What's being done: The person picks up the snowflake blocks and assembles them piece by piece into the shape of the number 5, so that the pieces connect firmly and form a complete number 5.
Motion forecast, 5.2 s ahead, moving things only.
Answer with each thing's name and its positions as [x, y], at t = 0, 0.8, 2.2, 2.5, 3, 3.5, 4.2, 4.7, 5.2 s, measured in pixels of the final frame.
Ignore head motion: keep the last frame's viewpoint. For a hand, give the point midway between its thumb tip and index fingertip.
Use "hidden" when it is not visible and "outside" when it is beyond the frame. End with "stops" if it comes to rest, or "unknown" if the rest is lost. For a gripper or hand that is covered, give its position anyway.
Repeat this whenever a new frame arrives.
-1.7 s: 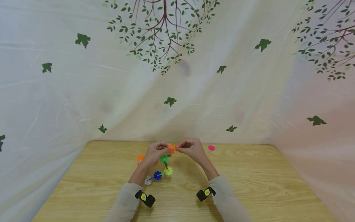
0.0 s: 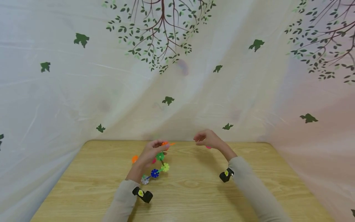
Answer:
pink snowflake block: [209, 147] [209, 146] [180, 140] [178, 140] [177, 141] [176, 143] [177, 144] [174, 143] [171, 142]
right hand: [195, 142] [209, 146] [180, 139] [178, 139] [177, 140] [176, 141] [177, 142] [175, 140] [171, 140]

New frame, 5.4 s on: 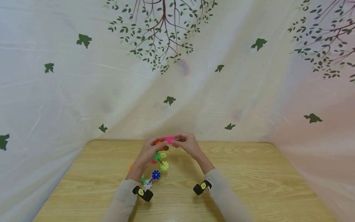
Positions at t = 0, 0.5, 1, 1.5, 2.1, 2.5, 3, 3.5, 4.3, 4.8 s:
multicolored snowflake block chain: [164, 166] [163, 163] [162, 163] [163, 164] [164, 165] [169, 164] [170, 166] [173, 162] [174, 163] [171, 166]
pink snowflake block: [170, 140] [163, 136] [162, 137] [161, 137] [159, 138] [161, 138] [163, 139] [163, 138] [163, 139] [165, 140]
dark brown snowflake block: [166, 148] [166, 148] [166, 147] [170, 152] [168, 142] [168, 140] [170, 139] stops
left hand: [168, 140] [162, 136] [161, 135] [160, 136] [160, 135] [162, 136] [164, 137] stops
right hand: [172, 140] [170, 148] [166, 149] [171, 153] [169, 142] [170, 140] stops

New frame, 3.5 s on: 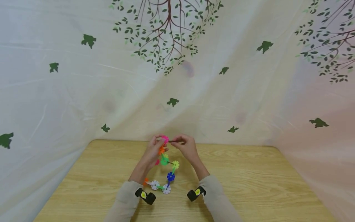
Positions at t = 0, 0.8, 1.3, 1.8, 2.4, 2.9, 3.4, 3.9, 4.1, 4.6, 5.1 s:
multicolored snowflake block chain: [175, 165] [176, 166] [173, 168] [172, 168] [168, 169] [165, 168] [162, 169] [161, 170] [162, 170] [162, 171] [167, 168]
yellow snowflake block: [166, 157] [166, 157] [166, 157] [166, 157] [166, 157] [166, 157] [166, 157] [166, 157] [165, 158] [170, 160] [176, 154]
right hand: [173, 142] [173, 141] [173, 141] [172, 142] [171, 143] [171, 143] [170, 154] [165, 157] [165, 158] [171, 160] [176, 152]

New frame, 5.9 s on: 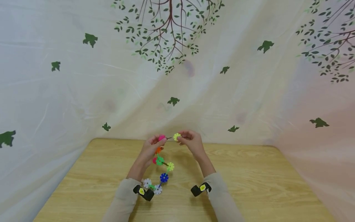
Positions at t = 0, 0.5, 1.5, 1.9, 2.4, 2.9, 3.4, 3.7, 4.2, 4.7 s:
multicolored snowflake block chain: [170, 166] [171, 167] [170, 168] [174, 166] [174, 168] [170, 166] [166, 165] [164, 167] [162, 169] [163, 171]
pink snowflake block: [162, 138] [163, 139] [165, 140] [163, 138] [164, 141] [158, 139] [154, 143] [153, 146] stops
dark brown snowflake block: [169, 138] [170, 139] [171, 140] [170, 138] [170, 140] [163, 138] [158, 137] [158, 139] [159, 141] hidden
yellow snowflake block: [177, 137] [176, 137] [175, 140] [175, 138] [174, 139] [169, 137] [164, 137] [163, 139] [164, 141] [165, 142]
right hand: [178, 136] [177, 136] [176, 138] [175, 137] [175, 139] [173, 137] [167, 152] [163, 156] [158, 159] [160, 161]

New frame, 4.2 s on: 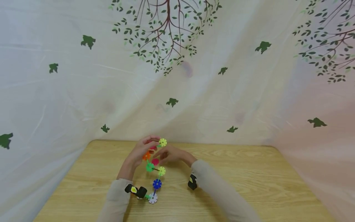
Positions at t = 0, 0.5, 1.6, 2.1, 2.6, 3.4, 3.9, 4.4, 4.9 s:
multicolored snowflake block chain: [161, 171] [162, 172] [173, 168] [173, 169] [175, 169] [176, 170] stops
pink snowflake block: [153, 149] [154, 149] [156, 150] [158, 150] [158, 151] stops
pink snowflake block: [155, 162] [160, 162] [175, 153] [174, 145] [174, 142] stops
left hand: [160, 141] [161, 142] [163, 139] [163, 138] [163, 137] [165, 139] [166, 140] stops
right hand: [157, 161] [159, 162] [175, 152] [174, 144] [174, 141] [172, 141] stops

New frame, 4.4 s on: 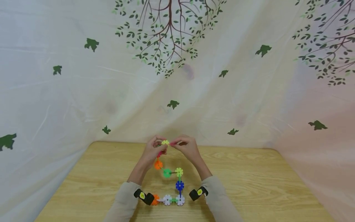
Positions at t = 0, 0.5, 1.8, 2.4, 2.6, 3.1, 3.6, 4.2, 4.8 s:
multicolored snowflake block chain: [179, 172] [179, 172] [173, 169] [172, 168] [173, 168] [174, 169] [175, 170] [178, 172] [179, 172]
pink snowflake block: [160, 154] [160, 154] [152, 152] [152, 152] [152, 153] [153, 154] [154, 154] [157, 155] [159, 155]
yellow snowflake block: [165, 143] [166, 143] [158, 142] [158, 142] [158, 143] [159, 143] [160, 143] [162, 143] [164, 143]
pink snowflake block: [172, 144] [172, 144] [165, 143] [164, 143] [164, 143] [165, 144] [166, 144] [169, 144] [170, 144]
green snowflake block: [161, 147] [161, 147] [161, 147] [161, 147] [161, 146] [163, 149] [167, 152] [179, 159] [183, 151]
left hand: [168, 143] [168, 143] [160, 141] [160, 140] [160, 141] [161, 141] [163, 142] [167, 143] [168, 143]
right hand: [172, 144] [171, 144] [168, 147] [164, 152] [165, 152] [162, 150] [168, 153] [180, 158] [183, 148]

